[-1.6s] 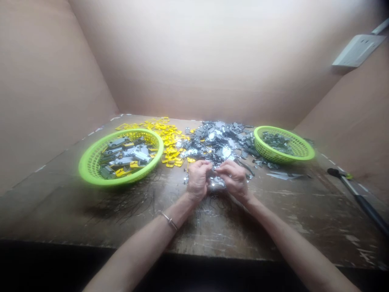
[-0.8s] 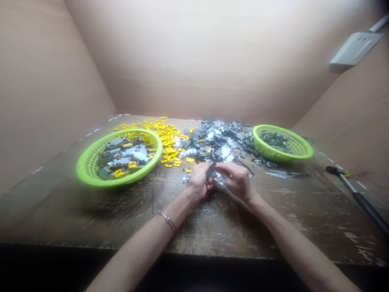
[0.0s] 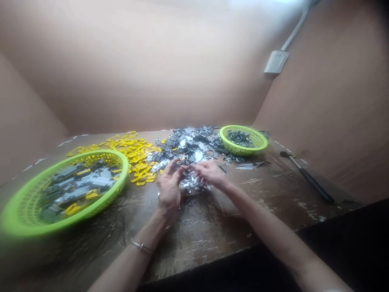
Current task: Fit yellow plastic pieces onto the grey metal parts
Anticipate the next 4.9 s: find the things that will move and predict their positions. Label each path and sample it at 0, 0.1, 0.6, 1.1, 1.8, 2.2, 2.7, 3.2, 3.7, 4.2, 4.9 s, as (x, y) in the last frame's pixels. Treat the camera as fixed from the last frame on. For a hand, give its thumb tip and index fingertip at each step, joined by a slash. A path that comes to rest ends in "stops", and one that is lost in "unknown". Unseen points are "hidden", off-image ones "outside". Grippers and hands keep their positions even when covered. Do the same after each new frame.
grey metal part: (182, 170) (181, 172) (187, 177) (181, 171) (184, 175) (185, 174) (186, 174) (185, 176) (184, 175) stops
left hand: (184, 169)/(180, 162) (180, 168)/(179, 165) (182, 170)/(185, 171) (180, 170)/(181, 167) (182, 170)/(181, 167) (182, 171)/(180, 167) (182, 171)/(180, 167) (182, 171)/(179, 168) (182, 170)/(183, 166) (183, 171)/(181, 167) (188, 179)/(186, 174)
right hand: (197, 163)/(197, 169) (213, 158)/(215, 161) (218, 157)/(216, 154) (190, 175)/(184, 174) (189, 175)/(186, 174) (192, 175)/(187, 176) (193, 175)/(190, 177) (192, 176)/(191, 180) (189, 178)/(186, 179) (188, 180)/(187, 181) (185, 184)/(182, 174)

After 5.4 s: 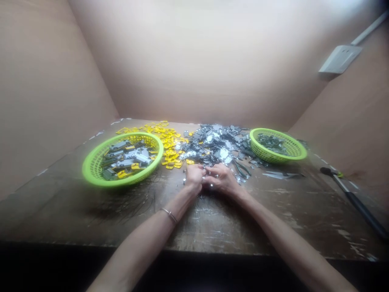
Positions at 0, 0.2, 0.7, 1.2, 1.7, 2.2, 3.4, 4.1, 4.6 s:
grey metal part: (205, 171) hidden hidden hidden hidden hidden (210, 170) (210, 168) (213, 167)
left hand: (208, 171)/(206, 169) (196, 162)/(193, 157) (207, 170)/(207, 167) (207, 171)/(208, 167) (202, 166)/(200, 161) (206, 170)/(204, 164) (209, 174)/(210, 170) (210, 175)/(213, 171) (214, 173)/(215, 170)
right hand: (207, 179)/(207, 172) (218, 166)/(218, 159) (209, 156)/(208, 156) (199, 153)/(200, 154) (209, 164)/(210, 165) (217, 175)/(216, 175) (220, 171)/(212, 172) (218, 172)/(211, 165) (217, 170)/(213, 165)

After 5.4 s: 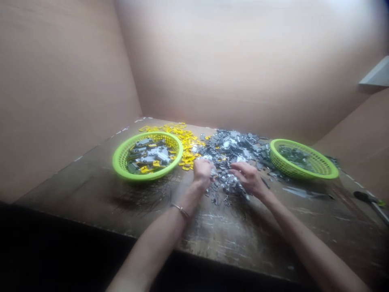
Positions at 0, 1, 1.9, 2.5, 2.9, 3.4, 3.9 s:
left hand: (214, 166)/(212, 163) (229, 172)/(226, 171) (222, 172)/(222, 167) (219, 171)/(222, 173) (219, 171)/(222, 171) (219, 172)/(223, 173) (223, 170)/(222, 171)
right hand: (231, 171)/(229, 168) (233, 173)/(230, 168) (228, 176)/(224, 172) (229, 176)/(224, 172) (228, 176)/(224, 170) (226, 175)/(220, 171) (224, 178)/(223, 180)

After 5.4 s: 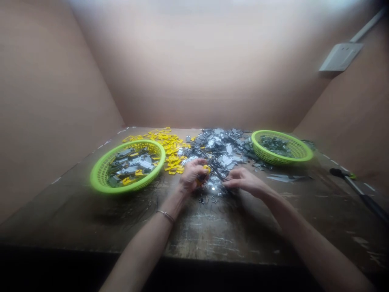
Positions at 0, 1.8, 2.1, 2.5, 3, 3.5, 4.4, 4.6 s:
grey metal part: (205, 172) (206, 177) (204, 175) (202, 172) (199, 169) (212, 173) (215, 169) (215, 169)
dark-handled pliers: (224, 178) (227, 177) (226, 176) (225, 175) (211, 164) (218, 163) (224, 153) (225, 152)
left hand: (209, 171)/(207, 162) (212, 175)/(211, 174) (214, 176)/(210, 176) (211, 170)/(207, 172) (197, 158)/(197, 160) (216, 172)/(216, 173) (211, 167)/(212, 167) (211, 167)/(212, 167)
right hand: (225, 184)/(231, 185) (232, 189)/(232, 187) (232, 190)/(228, 186) (229, 186)/(229, 184) (205, 174)/(206, 169) (217, 171)/(216, 167) (222, 167)/(220, 161) (222, 167)/(220, 161)

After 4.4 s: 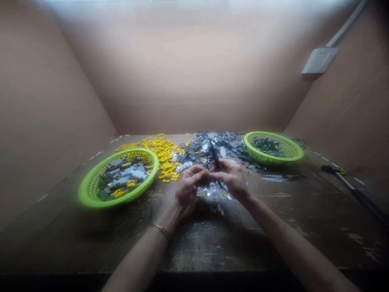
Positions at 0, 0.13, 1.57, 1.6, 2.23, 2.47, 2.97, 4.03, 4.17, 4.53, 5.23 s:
grey metal part: (205, 176) (206, 176) (196, 171) (196, 171) (162, 160) (151, 157) (129, 150) (39, 195) (54, 187) hidden hidden
yellow plastic piece: (206, 174) (206, 173) (198, 169) (198, 169) (167, 158) (155, 154) (131, 145) hidden hidden hidden hidden
dark-handled pliers: (215, 158) (216, 158) (214, 170) (214, 170) (220, 179) (221, 179) (239, 164) hidden hidden hidden hidden
left hand: (204, 173)/(205, 172) (204, 173)/(205, 172) (201, 175)/(199, 164) (201, 175)/(199, 164) (209, 179)/(207, 180) (208, 179)/(205, 182) (110, 150)/(122, 151) (125, 139)/(131, 133) (72, 161)/(73, 158) (76, 167)/(76, 166) (219, 164)/(222, 160)
right hand: (213, 172)/(213, 166) (213, 172)/(213, 166) (222, 184)/(213, 172) (222, 185)/(213, 173) (224, 187)/(223, 190) (223, 188)/(219, 189) (234, 167)/(238, 170) unknown

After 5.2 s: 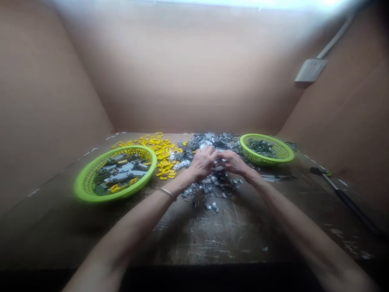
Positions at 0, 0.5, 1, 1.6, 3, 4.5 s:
grey metal part: hidden (223, 164) (213, 170) (207, 166) (205, 171) (208, 177)
left hand: (216, 162)/(219, 158) (215, 167)/(215, 169) (214, 174)/(215, 176) (210, 172)/(210, 162) (208, 176)/(203, 167) (209, 178)/(208, 178)
right hand: (220, 163)/(218, 160) (222, 161)/(225, 168) (214, 168)/(216, 170) (206, 168)/(212, 172) (213, 179)/(211, 181) (211, 178)/(210, 176)

